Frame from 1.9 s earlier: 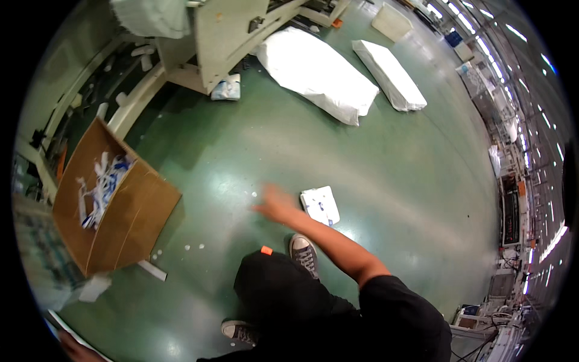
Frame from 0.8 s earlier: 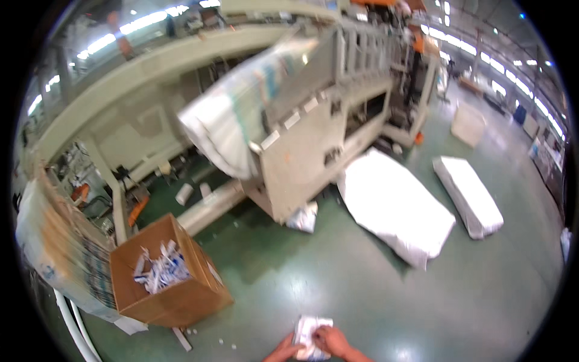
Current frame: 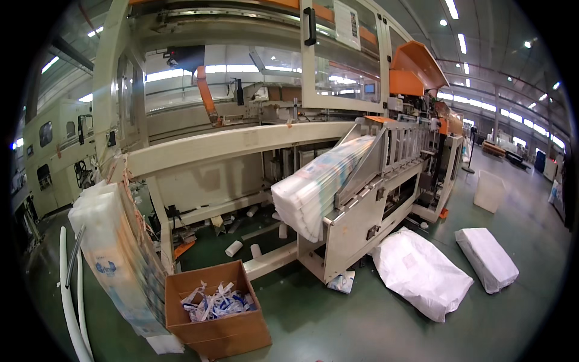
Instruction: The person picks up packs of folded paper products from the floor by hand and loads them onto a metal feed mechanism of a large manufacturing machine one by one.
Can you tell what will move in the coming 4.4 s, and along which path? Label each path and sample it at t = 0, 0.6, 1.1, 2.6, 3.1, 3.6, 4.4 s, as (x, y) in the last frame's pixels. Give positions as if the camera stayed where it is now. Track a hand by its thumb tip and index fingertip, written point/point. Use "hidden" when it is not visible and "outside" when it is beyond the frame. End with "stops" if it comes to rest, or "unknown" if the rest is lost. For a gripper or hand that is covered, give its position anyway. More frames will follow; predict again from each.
folded pack of printed plastic bags: outside outside outside (244, 356) (250, 357) outside hidden
white binding strap with blue tape: (358, 326) (362, 287) (174, 308) hidden hidden hidden hidden
left hand: outside outside/(291, 361) outside outside/(243, 354) outside/(257, 349) (199, 353)/(194, 335) (59, 304)/(60, 292)
right hand: outside (366, 286)/(367, 281) (204, 312)/(196, 301) outside (278, 355)/(276, 348) (221, 343)/(216, 335) (71, 299)/(73, 289)

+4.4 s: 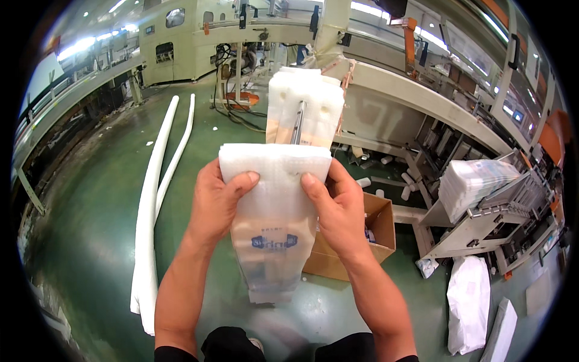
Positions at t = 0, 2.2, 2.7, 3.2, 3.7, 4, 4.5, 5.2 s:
folded pack of printed plastic bags: (427, 267) (432, 264) (410, 303) (404, 303) (396, 318) (401, 315) (346, 301) (384, 299)
white binding strap with blue tape: hidden hidden (379, 319) (366, 324) (372, 320) (394, 330) (393, 193) (373, 203)
left hand: (255, 175)/(258, 161) (254, 323)/(246, 320) (392, 313)/(381, 310) (376, 327)/(373, 315) (375, 336)/(370, 321) (374, 337)/(374, 322) (323, 316)/(320, 306) (348, 312)/(350, 310)
right hand: (306, 178)/(302, 166) (420, 270)/(427, 282) (395, 325)/(392, 326) (388, 323)/(394, 312) (384, 314)/(384, 311) (411, 307)/(407, 308) (417, 200)/(408, 199) (383, 308)/(373, 304)

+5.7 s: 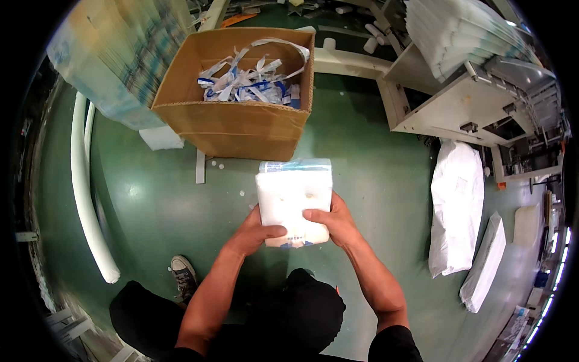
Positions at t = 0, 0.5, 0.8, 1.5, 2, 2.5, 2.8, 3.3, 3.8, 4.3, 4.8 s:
folded pack of printed plastic bags: (294, 204) (298, 197) (291, 193) (278, 186) (286, 186) (286, 208) (258, 200) (29, 213) hidden hidden (80, 67)
left hand: (281, 228)/(278, 200) (288, 235)/(276, 198) (290, 231)/(277, 201) (278, 226)/(264, 192) (283, 226)/(275, 196) (276, 231)/(266, 173) (232, 184)/(236, 152) unknown
right hand: (305, 212)/(307, 188) (320, 220)/(343, 178) (317, 223)/(328, 209) (301, 233)/(310, 218) (309, 214)/(314, 201) (308, 224)/(312, 202) (292, 174)/(295, 158) unknown

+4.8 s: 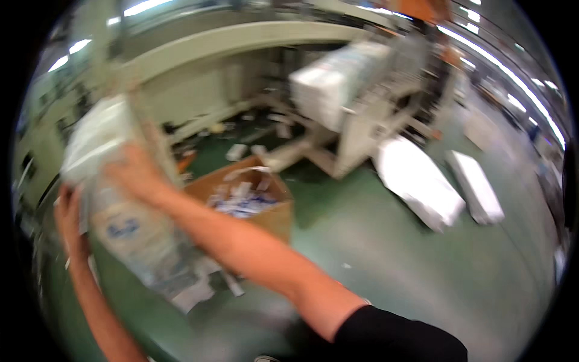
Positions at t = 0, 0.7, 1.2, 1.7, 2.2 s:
folded pack of printed plastic bags: (136, 222) (128, 209) (98, 180) stops
left hand: (79, 186)/(81, 175) (85, 176)/(89, 185) (109, 214)/(115, 223) (217, 361)/outside (158, 361)/outside
right hand: (111, 169)/(114, 156) (132, 161)/(139, 138) (337, 249)/(339, 242) (497, 233)/(495, 242) (438, 160)/(438, 173)

